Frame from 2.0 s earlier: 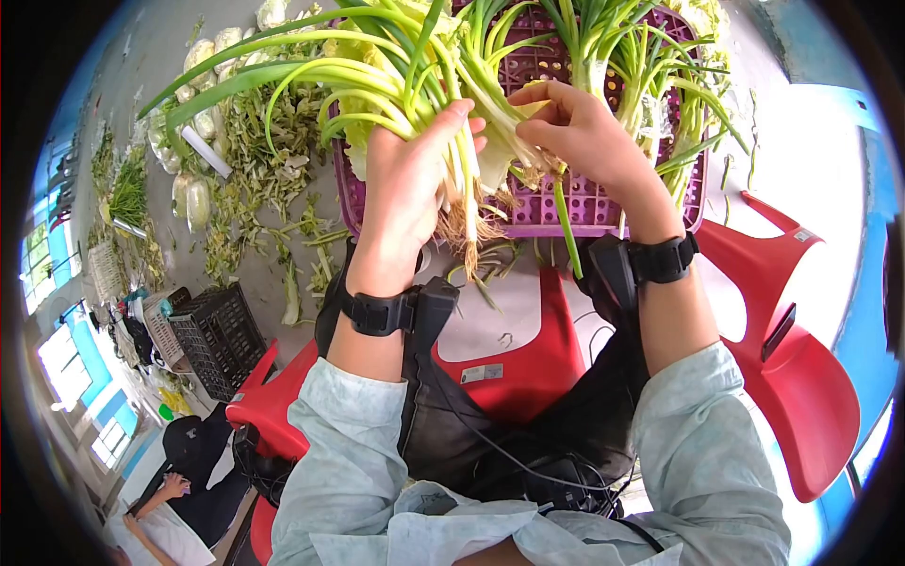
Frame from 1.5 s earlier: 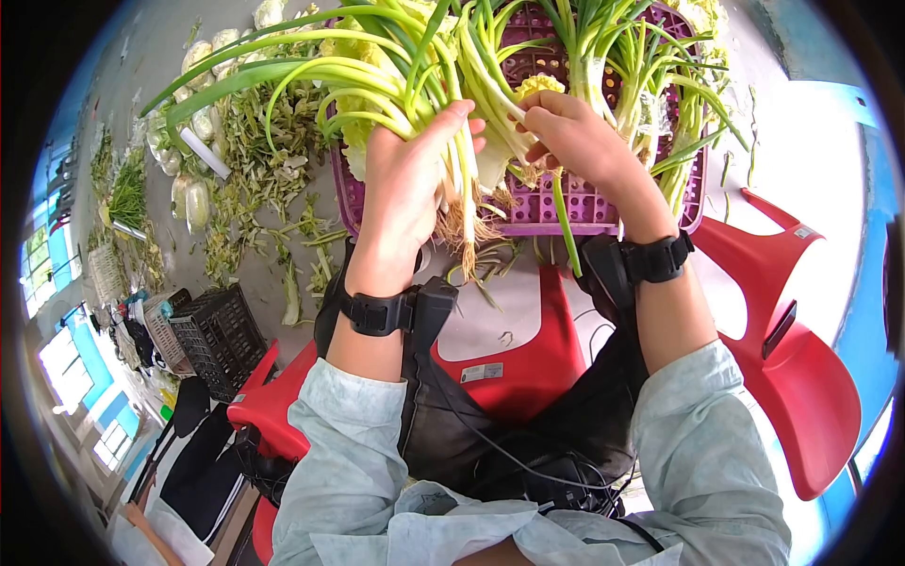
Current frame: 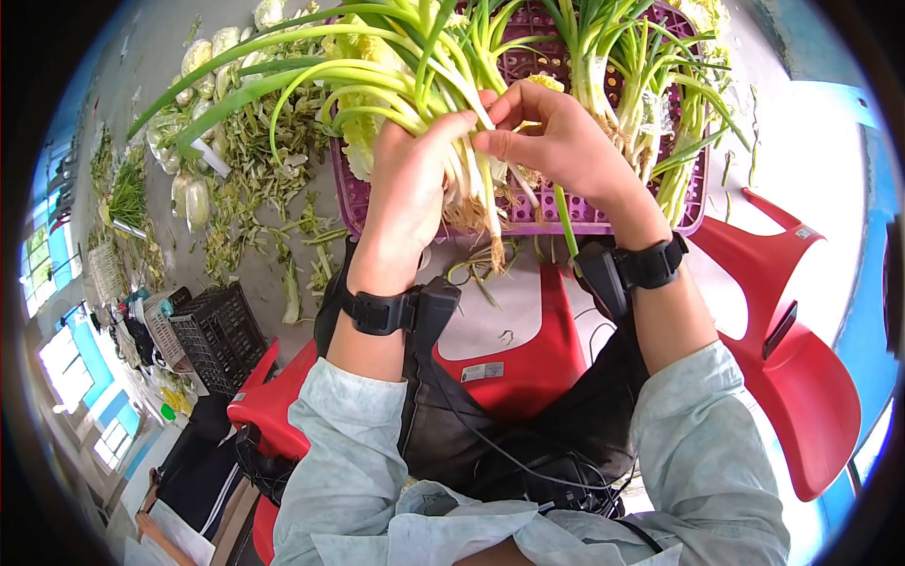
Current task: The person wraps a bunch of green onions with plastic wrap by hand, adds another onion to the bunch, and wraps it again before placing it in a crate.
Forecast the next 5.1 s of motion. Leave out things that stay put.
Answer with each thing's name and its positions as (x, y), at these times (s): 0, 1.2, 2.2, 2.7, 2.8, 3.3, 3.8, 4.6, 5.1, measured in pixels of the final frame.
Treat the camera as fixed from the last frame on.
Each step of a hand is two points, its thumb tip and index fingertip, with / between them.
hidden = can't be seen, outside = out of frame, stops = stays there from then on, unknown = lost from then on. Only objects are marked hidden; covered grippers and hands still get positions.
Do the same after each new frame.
bunch of green onions: (427, 96) (431, 101) (437, 98) (435, 97) (434, 97) (422, 96) (420, 100) (452, 100) (459, 99)
single green onion: hidden (490, 96) (469, 84) hidden hidden hidden hidden hidden hidden
single green onion: hidden hidden hidden (495, 98) (494, 97) (503, 79) (512, 66) (504, 77) hidden
left hand: (471, 109)/(477, 88) (469, 107)/(463, 93) (480, 113)/(470, 88) (476, 112)/(464, 87) (477, 114)/(463, 90) (466, 107)/(454, 86) (461, 108)/(455, 83) (500, 117)/(488, 86) (498, 124)/(484, 90)
right hand: (476, 142)/(496, 127) (516, 125)/(517, 106) (477, 153)/(494, 136) (520, 147)/(515, 114) (524, 141)/(520, 113) (525, 120)/(525, 116) (505, 125)/(505, 107) (501, 131)/(515, 113) (495, 142)/(510, 115)

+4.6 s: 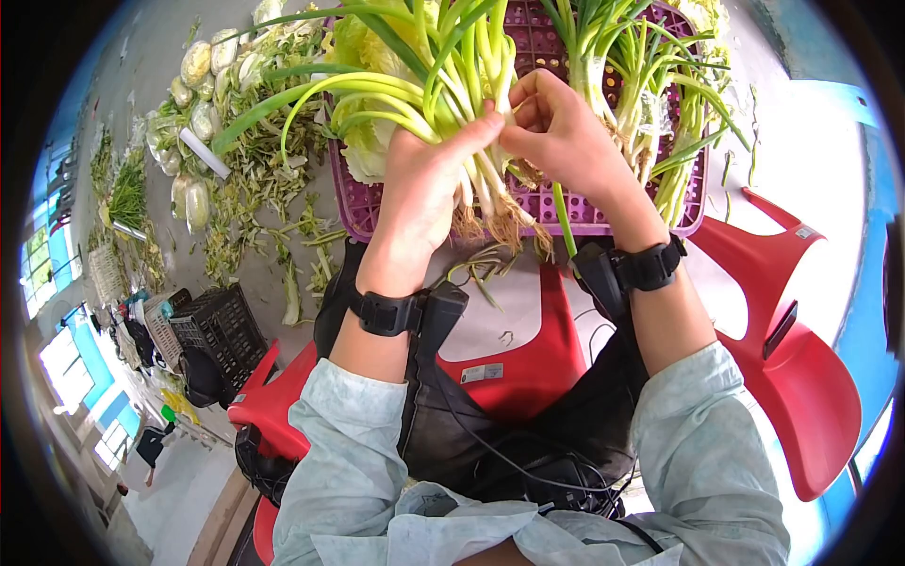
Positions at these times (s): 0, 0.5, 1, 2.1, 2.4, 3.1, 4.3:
bunch of green onions: (450, 102) (456, 101) (450, 102) (419, 96) (422, 96) (455, 98) (432, 99)
single green onion: hidden hidden hidden (554, 69) (575, 53) (514, 70) hidden
left hand: (497, 118)/(486, 88) (496, 126)/(482, 91) (492, 126)/(482, 89) (454, 100)/(451, 79) (455, 100)/(452, 81) (489, 122)/(487, 97) (476, 112)/(468, 92)
right hand: (499, 133)/(513, 114) (493, 144)/(508, 116) (500, 114)/(491, 102) (498, 101)/(497, 92) (525, 79)/(539, 78) (491, 105)/(517, 99) (518, 143)/(516, 121)

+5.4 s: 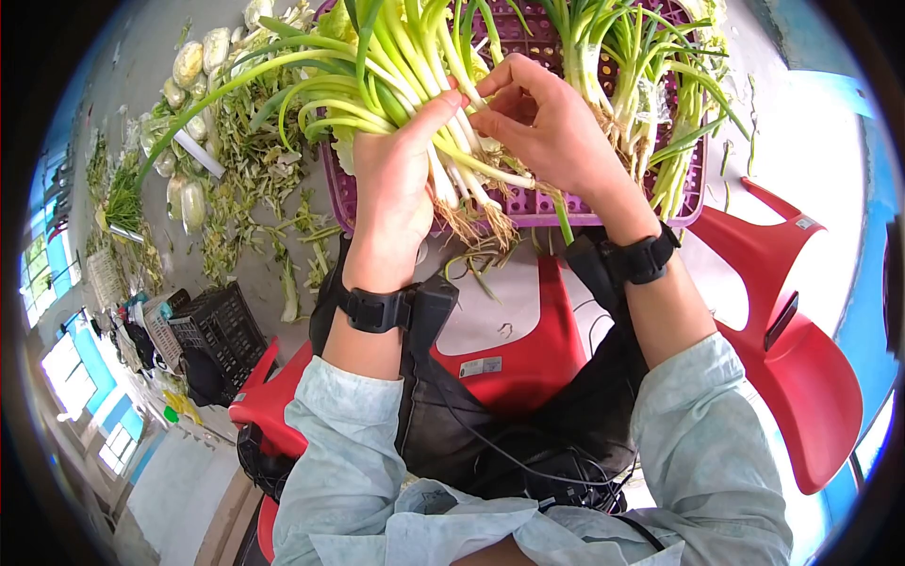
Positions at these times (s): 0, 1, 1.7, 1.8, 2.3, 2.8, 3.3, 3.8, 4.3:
bunch of green onions: (413, 91) (409, 103) (435, 117) (433, 116) (422, 106) (444, 113) (451, 124) (444, 111) (429, 103)
left hand: (455, 99)/(442, 72) (459, 111)/(455, 92) (476, 135)/(477, 110) (477, 137)/(473, 102) (466, 105)/(460, 79) (482, 134)/(483, 105) (500, 148)/(507, 129) (488, 126)/(481, 100) (466, 108)/(473, 98)
right hand: (479, 119)/(492, 99) (463, 127)/(471, 108) (491, 78)/(474, 80) (489, 84)/(483, 83) (488, 69)/(469, 56) (491, 81)/(475, 80) (466, 100)/(449, 73) (466, 89)/(446, 104) (499, 93)/(493, 70)

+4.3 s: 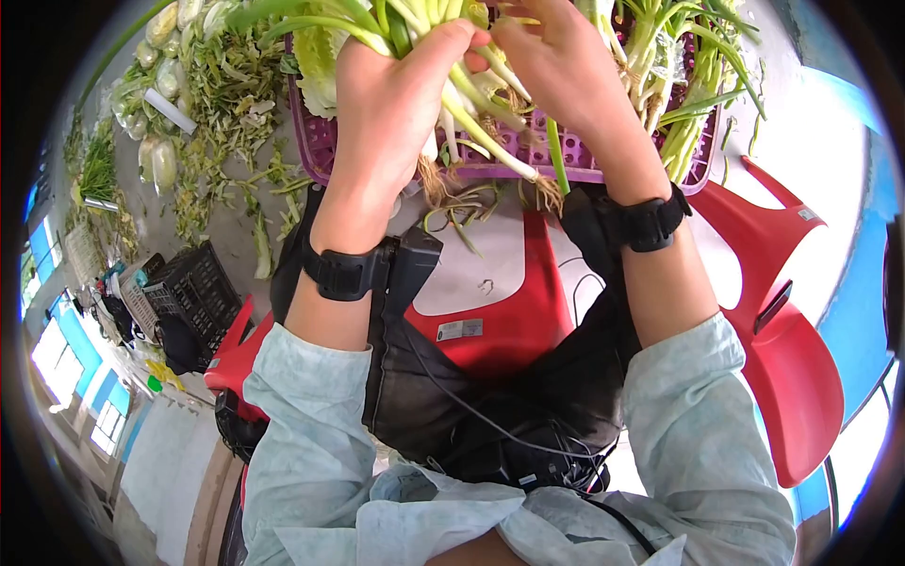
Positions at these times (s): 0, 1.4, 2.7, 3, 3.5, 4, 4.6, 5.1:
bunch of green onions: (413, 25) (406, 26) (424, 31) (411, 23) (377, 27) (386, 26) (395, 23) (411, 27)
left hand: (460, 31)/(469, 22) (459, 19)/(452, 4) (478, 41)/(478, 25) (469, 33)/(466, 21) (456, 13)/(440, 27) (461, 16)/(449, 34) (453, 23)/(445, 10) (466, 41)/(465, 26)
right hand: (501, 20)/outside (465, 29)/(472, 23) (475, 4)/(465, 4) outside (503, 62)/(492, 30) (489, 50)/(494, 21) (474, 3)/outside (463, 8)/(493, 15)

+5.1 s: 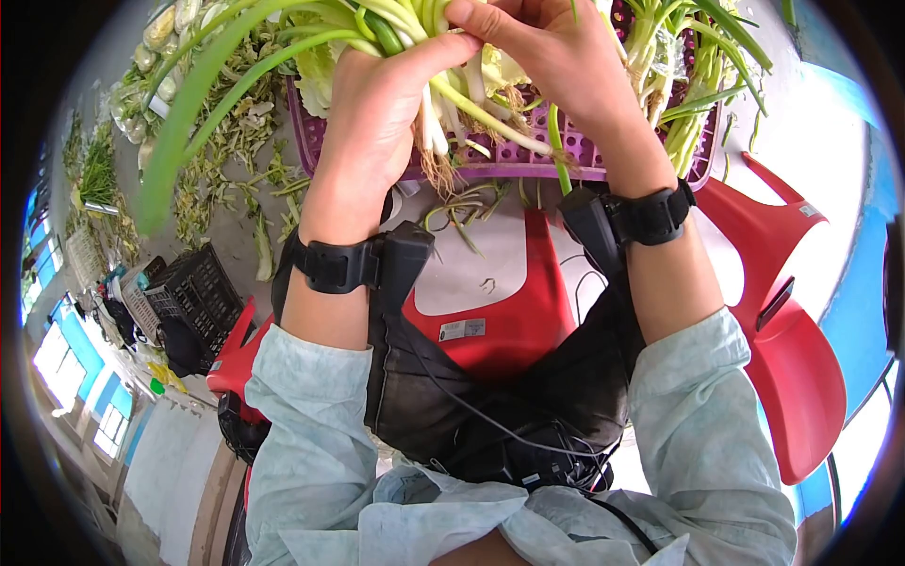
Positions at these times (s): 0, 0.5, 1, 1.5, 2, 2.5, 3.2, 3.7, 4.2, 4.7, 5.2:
bunch of green onions: (407, 25) (417, 25) (427, 27) (429, 22) (421, 24) (476, 24) (474, 26) (467, 21) (378, 20) (369, 18) outside
left hand: (463, 39)/(463, 24) (473, 56)/(473, 35) (482, 56)/(476, 32) (482, 43)/(477, 24) (474, 45)/(479, 40) (514, 92)/(515, 78) (524, 86)/(514, 73) (482, 78)/(480, 71) (455, 10)/outside (441, 6)/(427, 12) outside/(431, 3)
right hand: (460, 5)/(491, 12) (451, 5)/(458, 8) outside outside/(500, 10) outside (458, 50)/(461, 59) (447, 52)/outside (440, 51)/outside outside outside (733, 22)/(732, 12)

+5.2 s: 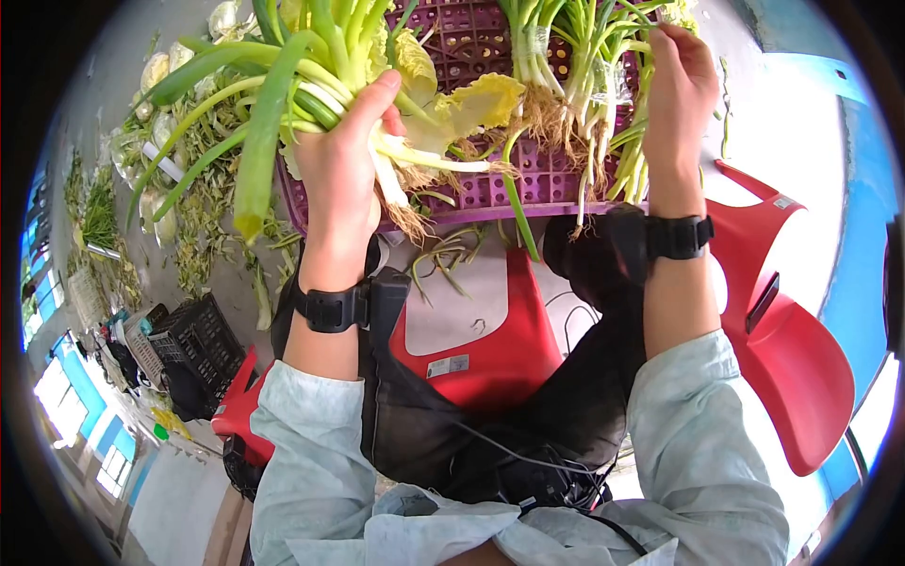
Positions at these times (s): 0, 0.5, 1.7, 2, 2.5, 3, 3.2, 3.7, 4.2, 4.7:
bunch of green onions: (337, 85) (336, 102) (358, 102) (352, 104) (353, 101) (355, 100) (357, 100) (356, 97) (297, 139) (265, 345)
clear plastic wrap: (605, 82) (605, 82) (605, 82) (605, 82) (605, 82) (563, 59) (562, 60) (588, 176) (534, 489) (463, 410)
left hand: (390, 78)/(377, 82) (393, 96)/(375, 92) (426, 103)/(408, 91) (416, 101)/(409, 100) (415, 98)/(405, 94) (417, 95)/(406, 91) (419, 99)/(407, 94) (420, 106)/(409, 105) (351, 160)/(358, 165) (345, 414)/(370, 350)
right hand: (654, 36)/(656, 25) (655, 118)/(676, 120) (659, 96)/(667, 85) (624, 84)/(640, 71) (629, 61)/(631, 45) (540, 43)/(542, 36) (593, 28)/(604, 19) (601, 233)/(646, 240) outside (499, 458)/(494, 461)

